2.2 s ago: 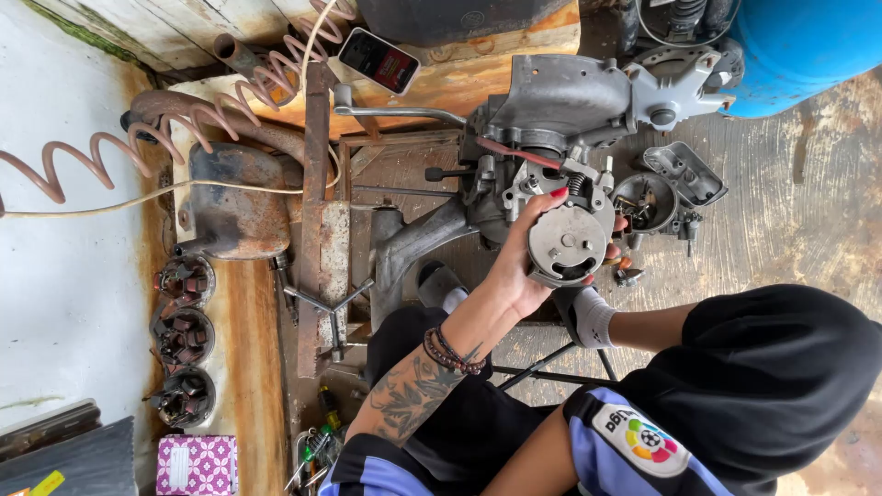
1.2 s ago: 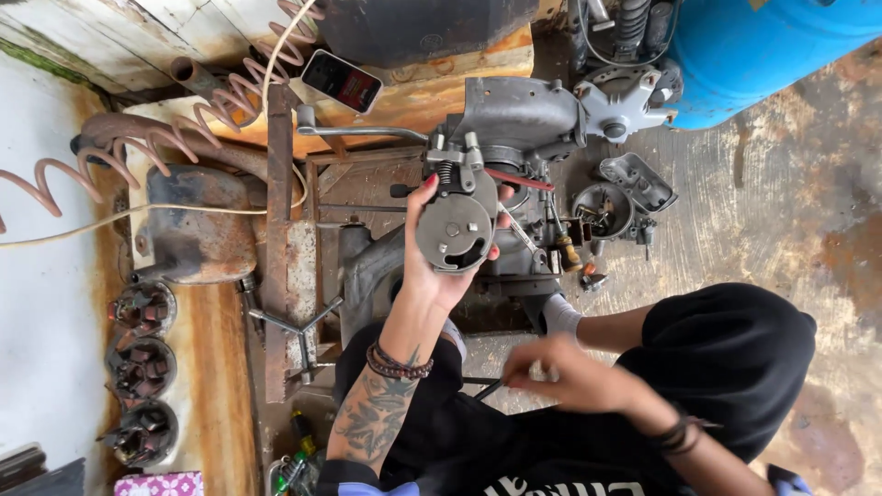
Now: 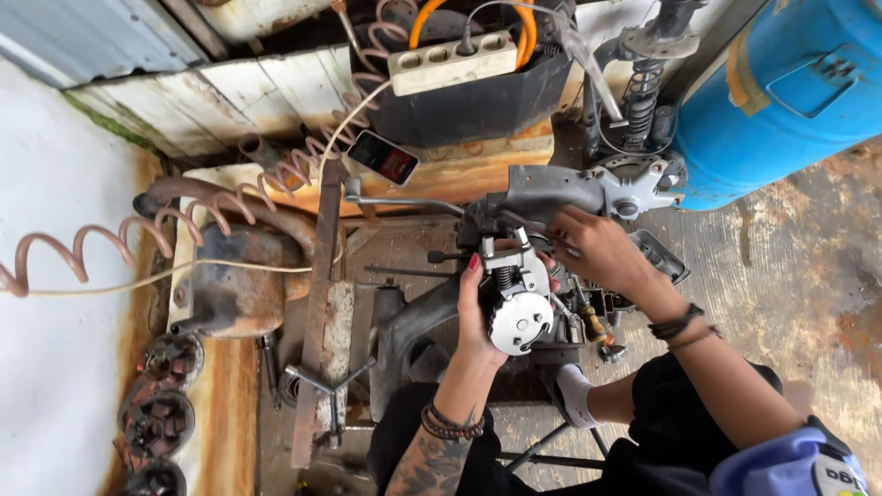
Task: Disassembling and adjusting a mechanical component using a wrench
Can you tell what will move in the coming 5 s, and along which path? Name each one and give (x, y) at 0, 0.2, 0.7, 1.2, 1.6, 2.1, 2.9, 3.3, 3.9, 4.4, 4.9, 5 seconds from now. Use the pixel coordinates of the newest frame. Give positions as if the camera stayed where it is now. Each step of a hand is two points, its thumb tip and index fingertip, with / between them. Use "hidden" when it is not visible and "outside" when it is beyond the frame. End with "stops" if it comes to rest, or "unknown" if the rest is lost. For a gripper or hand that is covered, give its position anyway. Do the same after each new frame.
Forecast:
silver gear selector with round plate: (518, 300) (519, 296) (525, 280) (532, 281) (517, 279) (509, 277) (513, 279) (513, 271) (506, 267) stops
red-handled small brush: (540, 240) (603, 214) (590, 269) (585, 251) (596, 250) (599, 270) (603, 253) (595, 255) (596, 253) (572, 291) (593, 261) (596, 264)
left hand: (476, 258)/(524, 247) (472, 253)/(523, 244) (483, 248)/(510, 241) (493, 249)/(516, 248) (482, 235)/(527, 226) (476, 233)/(520, 225) (477, 240)/(514, 226) (459, 236)/(506, 219) (450, 237)/(502, 220) stops
right hand: (555, 244)/(553, 238) (614, 233)/(604, 221) (568, 279)/(569, 266) (558, 266)/(575, 238) (557, 263)/(589, 241) (550, 278)/(588, 251) (557, 267)/(595, 245) (549, 274)/(586, 250) (556, 268)/(589, 243) (538, 298)/(572, 269) (558, 270)/(594, 242) (550, 286)/(584, 255)

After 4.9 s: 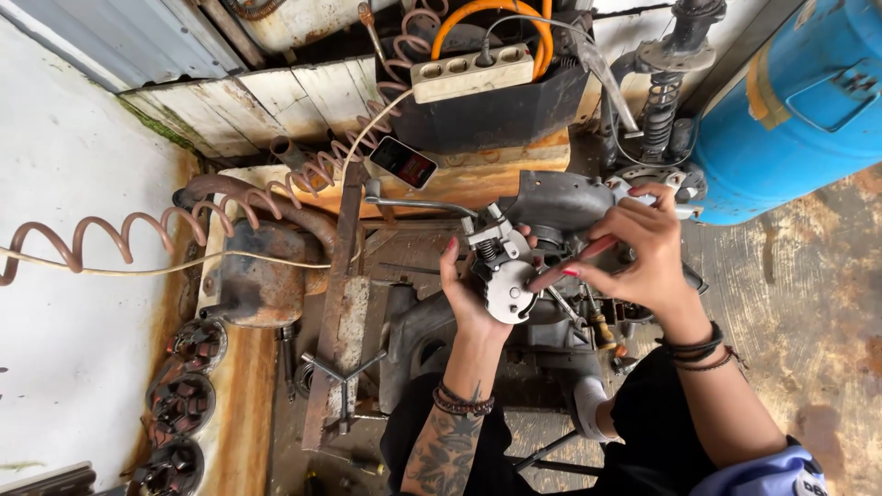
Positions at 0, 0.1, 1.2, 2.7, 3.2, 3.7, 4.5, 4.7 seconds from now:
silver gear selector with round plate: (506, 273) (504, 269) (481, 278) (474, 287) (473, 285) (471, 284) (476, 279) (477, 278)
red-handled small brush: (579, 259) (579, 261) (556, 288) (567, 290) (564, 300) (562, 302) (565, 296) (567, 296)
left hand: (453, 238)/(507, 224) (452, 237)/(507, 225) (443, 241)/(498, 236) (419, 268)/(461, 246) (422, 259)/(463, 242) (422, 257)/(465, 241) (422, 255)/(470, 237) (425, 253)/(473, 237)
right hand: (557, 273)/(593, 248) (549, 288)/(583, 260) (537, 305)/(568, 276) (547, 293)/(566, 303) (545, 297)/(568, 308) (541, 297)/(563, 309) (550, 293)/(571, 303) (554, 292)/(583, 303)

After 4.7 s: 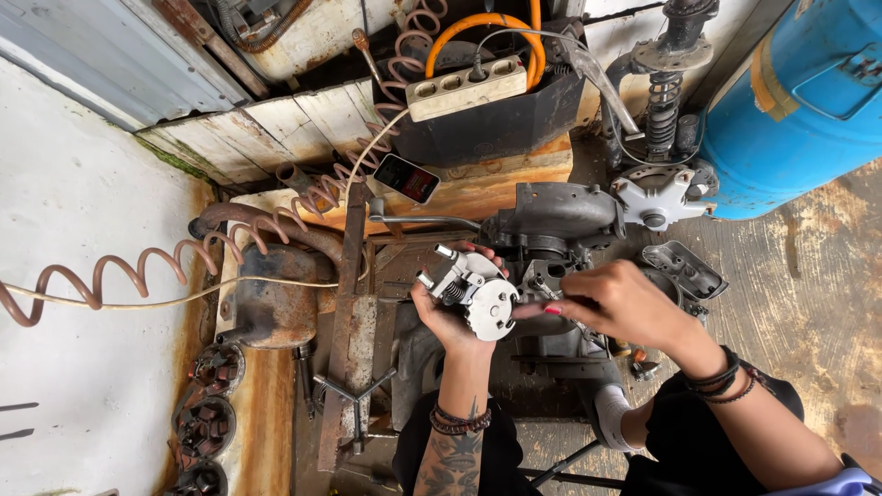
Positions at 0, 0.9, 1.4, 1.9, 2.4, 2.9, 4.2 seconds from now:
silver gear selector with round plate: (474, 292) (465, 298) (467, 299) (477, 299) (480, 287) (487, 278) (495, 269)
red-handled small brush: (565, 306) (552, 320) (558, 328) (563, 330) (560, 343) (561, 306) (575, 271)
left hand: (421, 270)/(467, 252) (416, 268)/(467, 257) (432, 256)/(480, 259) (446, 249)/(491, 249) (451, 247)/(496, 248) (446, 250)/(489, 236) (460, 245)/(500, 238)
right hand: (551, 303)/(581, 313) (545, 310)/(551, 331) (548, 322)/(554, 344) (550, 316)/(558, 346) (547, 337)/(560, 363) (542, 308)/(555, 332) (558, 283)/(578, 273)

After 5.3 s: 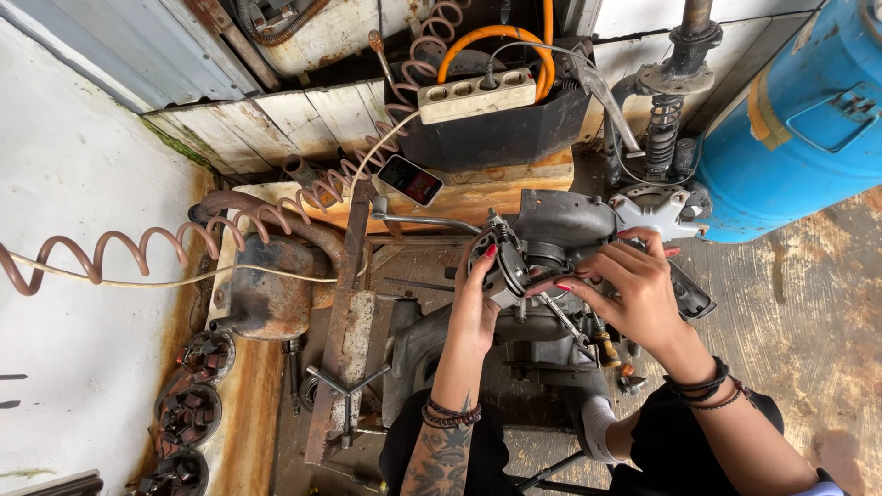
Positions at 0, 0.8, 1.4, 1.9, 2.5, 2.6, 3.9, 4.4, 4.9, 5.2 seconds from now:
silver gear selector with round plate: (502, 263) (502, 273) (491, 275) (489, 269) (464, 285) stops
red-handled small brush: (576, 276) (575, 292) (571, 290) (580, 285) (550, 325) (549, 324) (547, 311) (543, 314) (559, 298) (551, 309)
left hand: (493, 248)/(480, 238) (466, 246)/(520, 243) (453, 257)/(480, 236) (438, 250)/(487, 223) (426, 266)/(451, 234) (425, 275)/(444, 243) (415, 269)/(434, 259) (415, 267)/(442, 258) stops
right hand: (561, 281)/(582, 275) (554, 303)/(578, 288) (547, 301)/(581, 293) (561, 297)/(572, 291) (538, 303)/(526, 319) (537, 304)/(525, 322) (539, 314)/(548, 321) (535, 320)/(550, 322) (545, 301)/(565, 311) (538, 309)/(554, 317)

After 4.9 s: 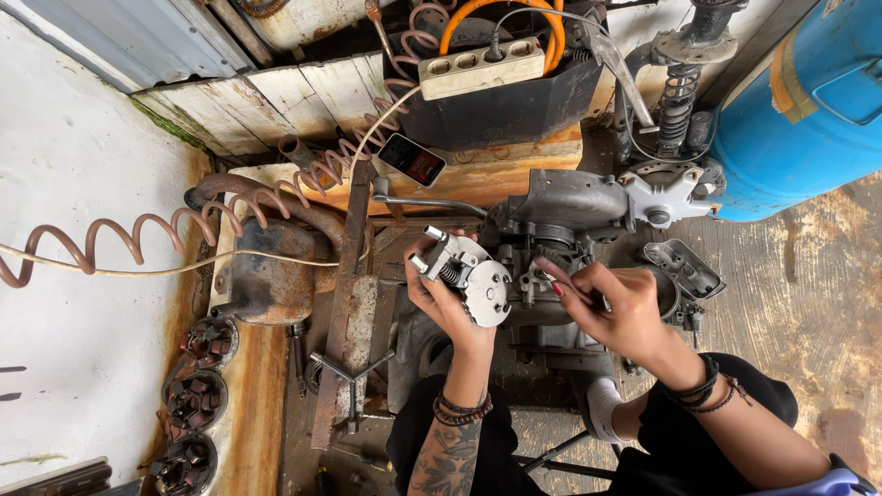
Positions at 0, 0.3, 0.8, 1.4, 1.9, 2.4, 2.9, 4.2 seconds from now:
silver gear selector with round plate: (474, 278) (477, 278) (479, 280) (476, 276) (481, 266) (493, 263) (489, 264) (505, 263)
red-handled small brush: (572, 287) (564, 298) (560, 310) (574, 294) (565, 307) (580, 285) (574, 278) (579, 278)
left hand: (417, 258)/(444, 248) (419, 257)/(448, 247) (423, 255)/(452, 247) (427, 258)/(450, 241) (447, 247)/(471, 231) (465, 232)/(479, 225) (456, 236)/(467, 231) (466, 230)/(495, 229)
right hand: (557, 289)/(578, 300) (549, 298)/(566, 306) (551, 309)/(565, 311) (562, 301)/(575, 305) (555, 311)/(569, 309) (557, 287)/(563, 290) (566, 285)/(573, 280) (574, 287)/(579, 279)

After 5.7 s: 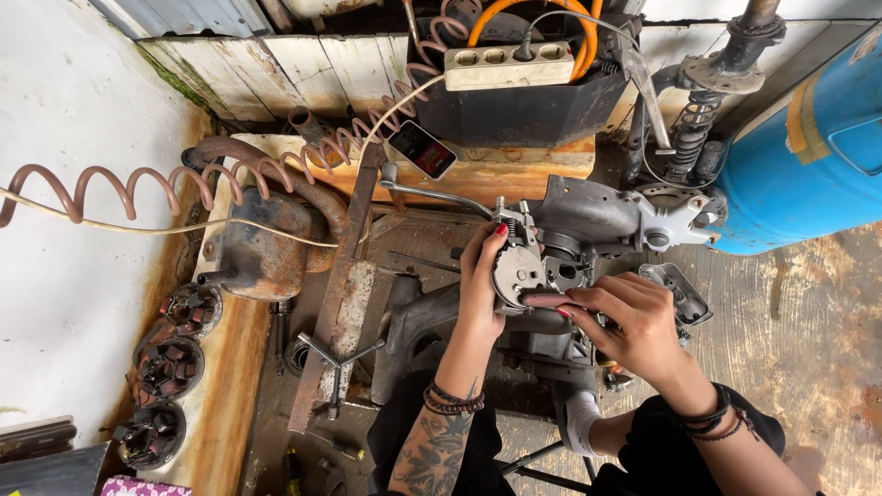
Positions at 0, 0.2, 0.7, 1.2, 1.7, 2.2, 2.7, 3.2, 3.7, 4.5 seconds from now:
silver gear selector with round plate: (518, 260) (518, 260) (520, 262) (524, 257) (526, 258) (529, 260) (530, 256) (534, 260) (530, 258) (538, 262)
red-handled small brush: (579, 303) (584, 298) (575, 307) (586, 299) (590, 300) (584, 304) (601, 293) (590, 301) (600, 291) (601, 291)
left hand: (506, 232)/(512, 235) (508, 229)/(514, 233) (512, 235)/(521, 238) (521, 226)/(523, 233) (516, 231)/(527, 231) (519, 236)/(524, 232) (516, 235)/(519, 232) (523, 236)/(524, 235) (518, 237)/(521, 230) (527, 238)/(532, 237)
right hand: (565, 306)/(570, 303) (572, 303)/(578, 300) (563, 313)/(566, 311) (579, 305)/(585, 307) (584, 307)/(601, 308) (576, 312)/(587, 309) (593, 301)/(608, 298) (583, 306)/(593, 306) (592, 295)/(605, 297) (586, 304)/(594, 291)

